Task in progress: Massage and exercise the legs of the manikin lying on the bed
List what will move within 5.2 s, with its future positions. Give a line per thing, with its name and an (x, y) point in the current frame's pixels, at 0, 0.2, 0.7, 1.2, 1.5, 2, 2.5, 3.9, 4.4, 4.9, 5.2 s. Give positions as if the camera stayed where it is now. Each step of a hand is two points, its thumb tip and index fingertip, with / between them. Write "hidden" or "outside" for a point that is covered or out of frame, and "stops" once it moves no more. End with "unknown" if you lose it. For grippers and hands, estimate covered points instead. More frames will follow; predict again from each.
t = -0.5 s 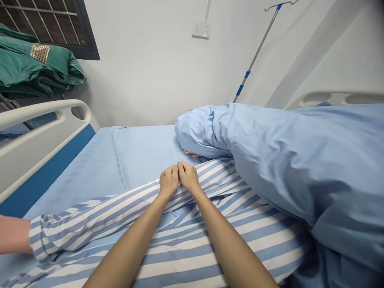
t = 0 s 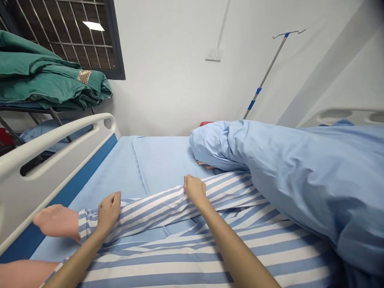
manikin leg in striped pajamas: (189, 260) (189, 260) (189, 260) (189, 260) (189, 260) (189, 260) (189, 260) (164, 252) (170, 249) (168, 252) (164, 251)
left hand: (122, 192)/(120, 205) (117, 198)/(117, 209) (122, 186)/(125, 197) (150, 182)/(150, 193) (168, 180)/(167, 189) (195, 174)/(196, 182) (179, 186)/(178, 196) (106, 255)/(108, 254) (101, 258)/(105, 254) (105, 253)/(110, 250) (104, 258)/(112, 252)
right hand: (186, 177)/(187, 181) (155, 183)/(156, 188) (128, 184)/(126, 197) (156, 180)/(155, 191) (174, 174)/(174, 185) (200, 170)/(198, 179) (198, 173)/(195, 181) unknown

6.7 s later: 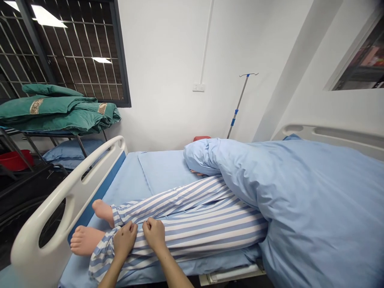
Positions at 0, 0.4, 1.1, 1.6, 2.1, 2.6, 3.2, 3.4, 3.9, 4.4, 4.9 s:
manikin leg in striped pajamas: (168, 238) (167, 239) (167, 239) (166, 238) (165, 237) stops
left hand: (132, 228)/(133, 233) (135, 218)/(131, 228) (128, 228)/(128, 232) (124, 232)/(127, 229) (132, 215)/(131, 223) (133, 221)/(136, 222) (134, 222)/(137, 222) (133, 223)/(136, 221) (139, 203)/(137, 214) (141, 222)/(143, 219) (144, 222)/(146, 220)
right hand: (148, 224)/(147, 233) (148, 222)/(148, 232) (145, 223)/(145, 232) (129, 225)/(129, 234) (135, 216)/(127, 225) (137, 215)/(131, 226) (137, 217)/(134, 227) (139, 218)/(135, 227) (147, 209)/(141, 225) (145, 212)/(142, 225) (148, 213)/(144, 224)

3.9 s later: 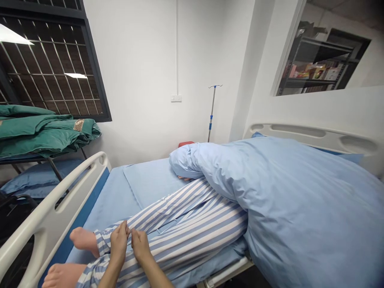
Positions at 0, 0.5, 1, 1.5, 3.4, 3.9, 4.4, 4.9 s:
left hand: (125, 221)/(125, 234) (130, 243)/(133, 239) (134, 242)/(136, 239) (136, 228)/(139, 236) (144, 230)/(147, 237) (144, 230)/(147, 238) (145, 232)/(147, 237) (151, 217)/(151, 228)
right hand: (135, 226)/(130, 245) (133, 230)/(131, 245) (136, 230)/(133, 244) (140, 229)/(136, 241) (147, 244)/(140, 260) unknown

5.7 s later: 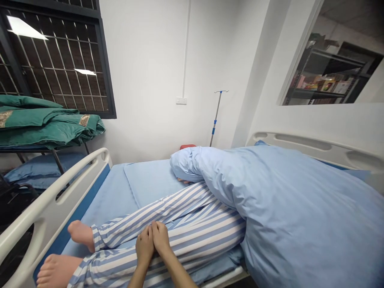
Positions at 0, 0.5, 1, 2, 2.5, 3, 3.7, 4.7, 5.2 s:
left hand: (150, 228)/(154, 232) (152, 233)/(154, 229) (155, 215)/(158, 226) (163, 225)/(163, 229) (165, 218)/(167, 227) (170, 225)/(172, 225) (174, 224)/(174, 229) (181, 220)/(184, 227) (180, 219)/(183, 226)
right hand: (154, 220)/(153, 232) (157, 222)/(155, 234) (162, 218)/(160, 229) (167, 221)/(164, 231) (172, 216)/(171, 229) (175, 216)/(175, 226) (179, 217)/(177, 225) (186, 214)/(185, 224) (184, 209)/(182, 221)

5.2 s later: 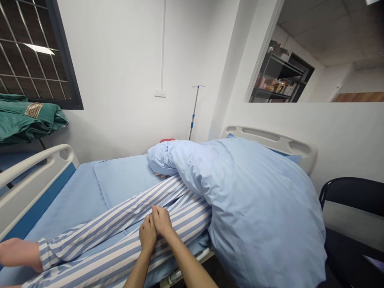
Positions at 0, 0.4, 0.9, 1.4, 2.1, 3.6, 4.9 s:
right hand: (154, 206)/(152, 218) (157, 212)/(154, 221) (163, 206)/(161, 217) (163, 207)/(162, 217) (165, 207)/(164, 216) (168, 204)/(169, 213) (126, 224)/(130, 235)

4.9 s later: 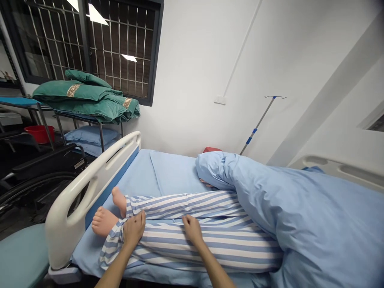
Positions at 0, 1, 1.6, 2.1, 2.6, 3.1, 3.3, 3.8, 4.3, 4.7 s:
left hand: (141, 217)/(142, 213) (143, 209)/(144, 215) (144, 214)/(146, 213) (145, 215)/(146, 214) (149, 212)/(150, 217) (153, 213)/(153, 220) (152, 213)/(153, 220) (152, 213)/(154, 219) (154, 214)/(155, 215) (160, 204)/(159, 214)
right hand: (184, 215)/(187, 226) (146, 210)/(142, 219) (148, 209)/(144, 218) (149, 209)/(146, 220) (153, 211)/(147, 219) (156, 210)/(150, 219) (156, 210)/(150, 218) (161, 205)/(157, 217) (160, 212)/(154, 219) (165, 210)/(157, 219)

